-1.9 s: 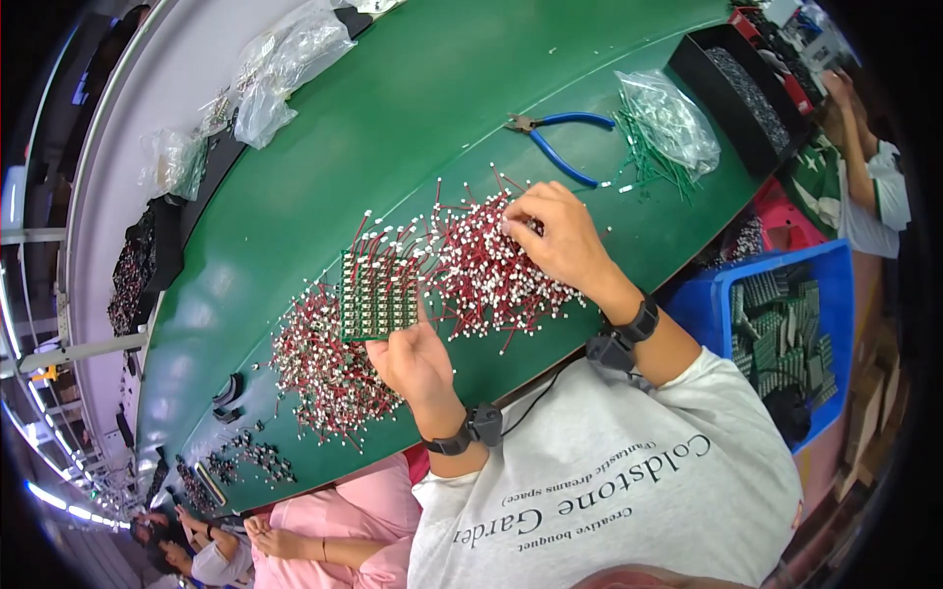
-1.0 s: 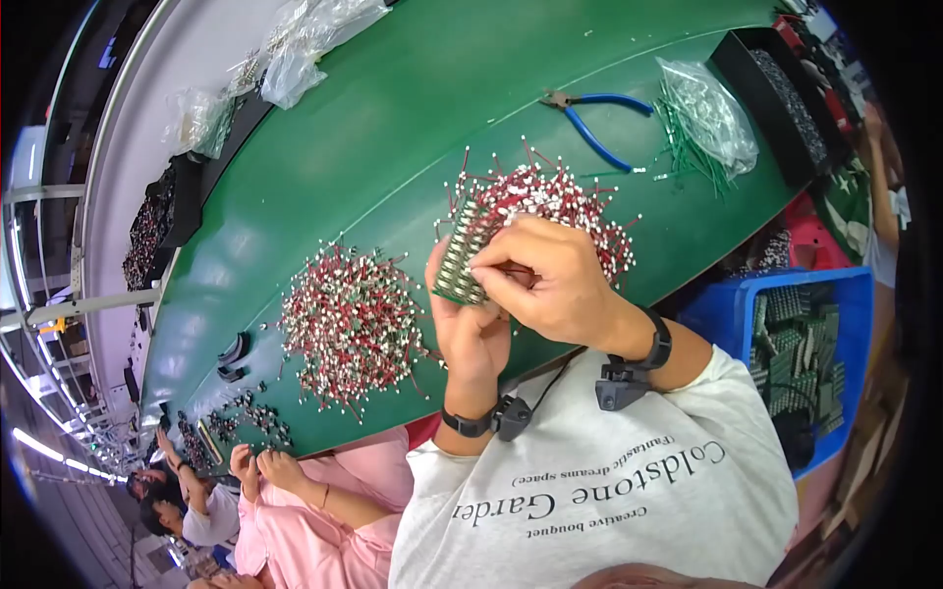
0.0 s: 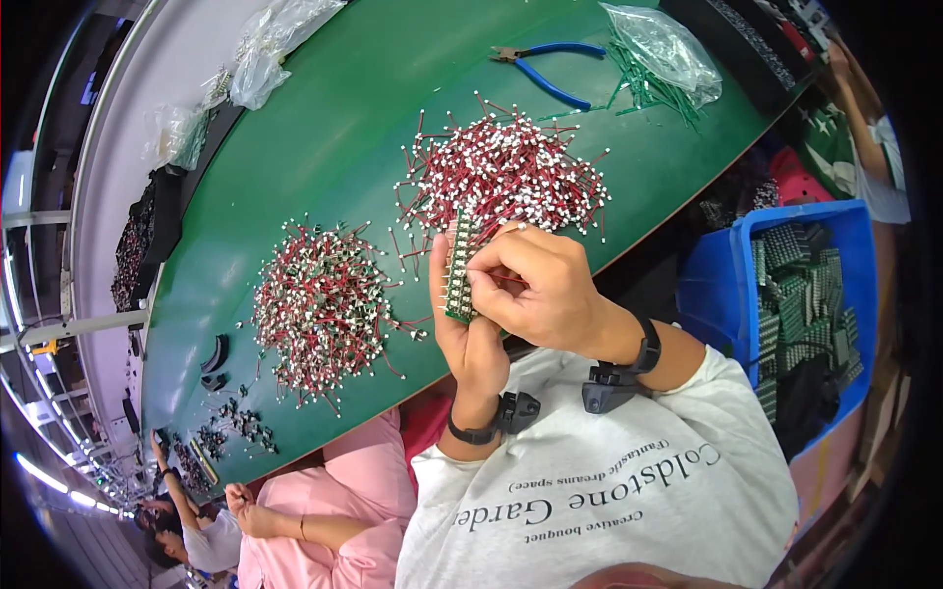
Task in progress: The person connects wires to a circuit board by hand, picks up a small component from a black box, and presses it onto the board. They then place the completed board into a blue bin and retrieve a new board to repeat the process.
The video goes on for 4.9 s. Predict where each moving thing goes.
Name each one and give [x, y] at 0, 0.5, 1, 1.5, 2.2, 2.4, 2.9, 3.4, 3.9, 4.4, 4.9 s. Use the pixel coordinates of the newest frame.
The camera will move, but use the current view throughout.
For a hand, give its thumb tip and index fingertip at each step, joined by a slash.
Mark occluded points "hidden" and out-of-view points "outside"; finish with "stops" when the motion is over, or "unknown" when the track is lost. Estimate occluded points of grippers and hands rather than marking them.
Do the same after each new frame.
green circuit board panel: [461, 268] [468, 262] [462, 278] [411, 283] [404, 285] [406, 284] [403, 280] [407, 272] [415, 246] [410, 235] [417, 238]
red wire with white connectors: [505, 280] [503, 240] hidden hidden hidden hidden hidden hidden hidden hidden hidden
red wire with white connectors: hidden hidden hidden hidden [548, 95] [551, 95] [530, 79] [519, 88] [492, 162] [432, 240] [433, 242]
left hand: [483, 295]/[439, 241] [487, 282]/[440, 233] [480, 311]/[438, 248] [434, 320]/[372, 258] [428, 321]/[367, 261] [429, 319]/[364, 261] [427, 314]/[362, 258] [429, 307]/[365, 254] [440, 282]/[377, 223] [449, 265]/[382, 218] [444, 250]/[390, 219]
right hand: [479, 274]/[482, 267] [491, 267]/[491, 261] [480, 273]/[483, 266] [551, 187]/[567, 166] [556, 102]/[550, 93] [557, 98]/[544, 93] [529, 81]/[510, 80] [511, 93]/[502, 94] [480, 182]/[480, 170] [440, 250]/[429, 240] [441, 249]/[433, 237]

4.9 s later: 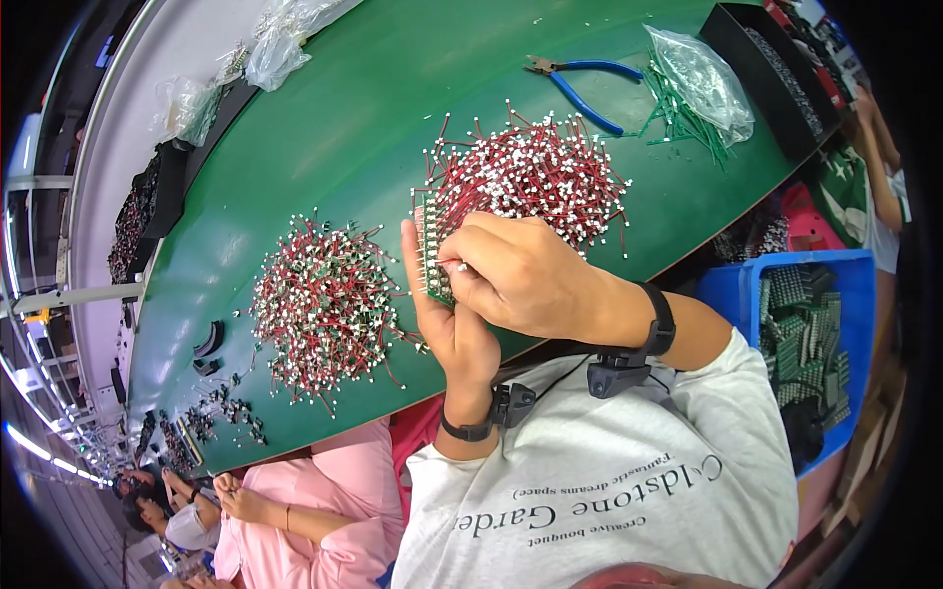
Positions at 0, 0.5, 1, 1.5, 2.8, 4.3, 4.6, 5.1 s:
green circuit board panel: [433, 253] [442, 251] [445, 249] [444, 254] [435, 245] [409, 255] [413, 255] [428, 247]
red wire with white connectors: hidden hidden hidden hidden hidden [483, 230] [482, 234] [465, 254]
left hand: [460, 269]/[406, 229] [470, 273]/[414, 226] [468, 270]/[422, 217] [471, 272]/[414, 218] [466, 268]/[401, 225] [436, 283]/[374, 235] [442, 281]/[380, 234] [461, 281]/[425, 238]
right hand: [460, 272]/[453, 259] [471, 273]/[466, 261] [475, 266]/[474, 258] [464, 257]/[472, 249] [461, 260]/[466, 251] [496, 237]/[470, 222] [493, 237]/[483, 233] [467, 262]/[472, 256]

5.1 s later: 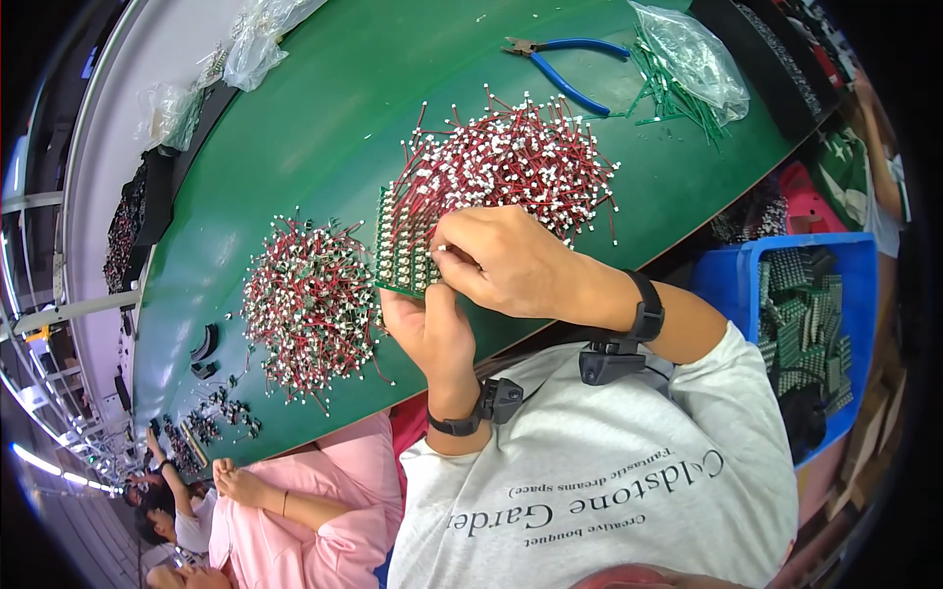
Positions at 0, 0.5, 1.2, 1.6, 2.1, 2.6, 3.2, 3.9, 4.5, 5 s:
green circuit board panel: [407, 243] [419, 237] [428, 235] [421, 235] [393, 243] [402, 248] [410, 240] [423, 241] [360, 268] [367, 263]
left hand: [443, 276]/[403, 234] [447, 279]/[406, 227] [459, 276]/[414, 222] [452, 273]/[430, 229] [420, 277]/[381, 237] [425, 284]/[387, 241] [448, 287]/[417, 238] [452, 287]/[429, 241] [393, 304]/[353, 260] [402, 303]/[364, 256]
right hand: [445, 258]/[450, 251] [453, 261]/[462, 253] [476, 259]/[479, 252] [463, 254]/[468, 246] [476, 249]/[464, 244] [465, 262]/[461, 257] [457, 265]/[458, 257] [455, 260]/[472, 252] [486, 293]/[486, 287] [436, 274]/[437, 260]

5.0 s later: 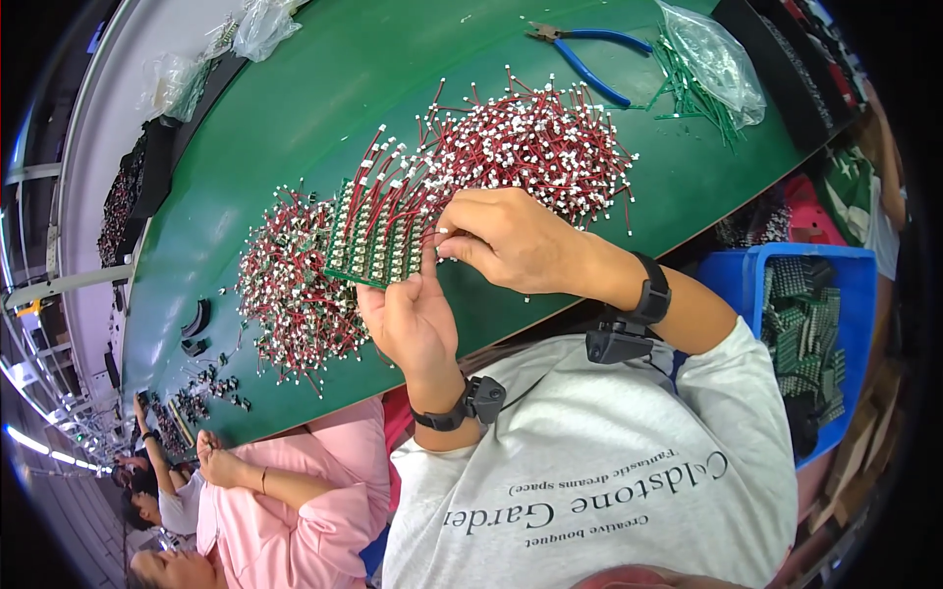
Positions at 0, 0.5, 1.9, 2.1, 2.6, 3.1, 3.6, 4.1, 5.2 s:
green circuit board panel: [376, 236] [388, 230] [366, 244] [356, 258] [381, 246] [399, 247] [403, 237] [401, 236] [420, 238]
left hand: [410, 280]/[372, 229] [425, 276]/[386, 225] [410, 282]/[366, 237] [392, 294]/[346, 250] [415, 288]/[376, 237] [447, 280]/[401, 231] [446, 275]/[383, 220] [430, 259]/[372, 218] [432, 273]/[393, 220]
right hand: [449, 251]/[450, 236] [453, 253]/[449, 242] [483, 258]/[472, 244] [532, 298]/[523, 291] [467, 268]/[460, 253] [416, 249]/[420, 235] [437, 262]/[433, 245] [424, 259]/[427, 248] [435, 246]/[445, 239]

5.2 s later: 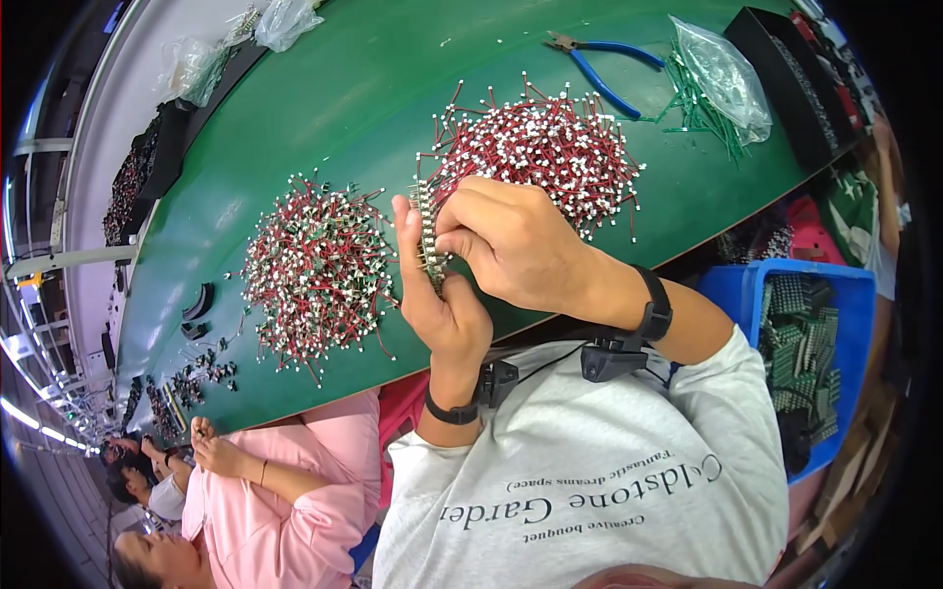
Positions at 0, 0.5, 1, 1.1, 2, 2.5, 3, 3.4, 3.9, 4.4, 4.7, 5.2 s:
green circuit board panel: [429, 233] [353, 260] [336, 264] [338, 259] [393, 203] [403, 197] [407, 203] [306, 263] [302, 285] [382, 229] [390, 221] [391, 221]
left hand: [438, 268]/[404, 213] [376, 290]/[299, 252] [359, 290]/[292, 254] [363, 281]/[296, 245] [426, 226]/[357, 194] [434, 219]/[367, 180] [425, 245]/[376, 183] [336, 283]/[268, 253] [329, 306]/[263, 281] [420, 260]/[369, 221] [413, 242]/[396, 218] [411, 241]/[384, 210]
right hand: [444, 240]/[454, 233] [457, 264]/[447, 253] [411, 208]/[412, 193] [404, 173]/[401, 159] [430, 215]/[433, 208] [434, 215]/[436, 207] [430, 215]/[438, 203] [432, 244]/[432, 225] [437, 304]/[431, 297] [428, 247]/[426, 236] stops

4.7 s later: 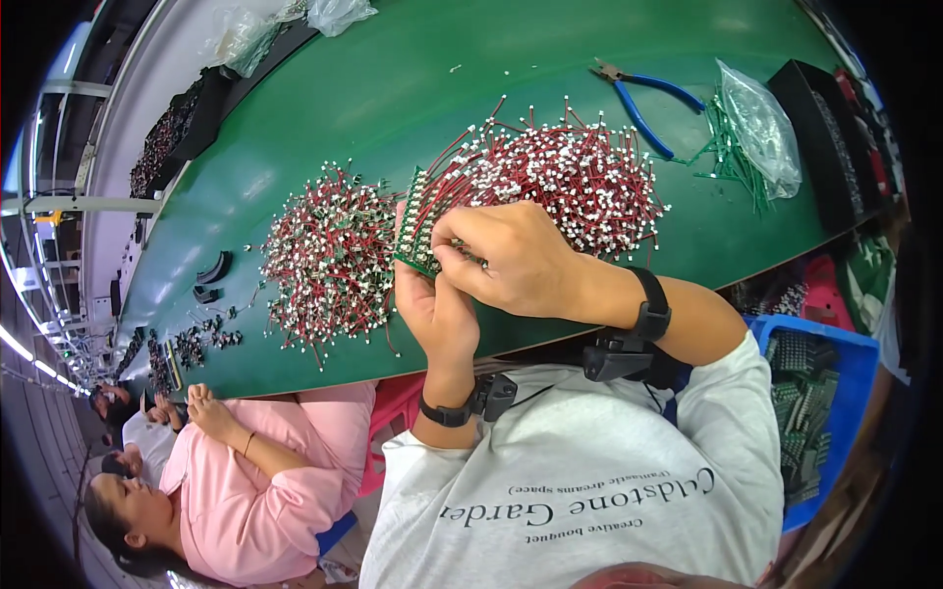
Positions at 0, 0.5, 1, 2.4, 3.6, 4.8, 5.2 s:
green circuit board panel: [418, 224] [419, 224] [427, 227] [337, 264] [415, 220] [414, 216] [389, 230]
left hand: [437, 247]/[424, 221] [435, 246]/[414, 212] [443, 267]/[402, 209] [360, 288]/[322, 254] [446, 262]/[383, 202] [442, 257]/[411, 209] [417, 263]/[379, 224]
right hand: [448, 256]/[449, 245] [450, 253]/[453, 242] [452, 247]/[458, 239] [494, 201]/[494, 194] [454, 239]/[456, 231] [458, 226]/[444, 208] [465, 226]/[441, 213]

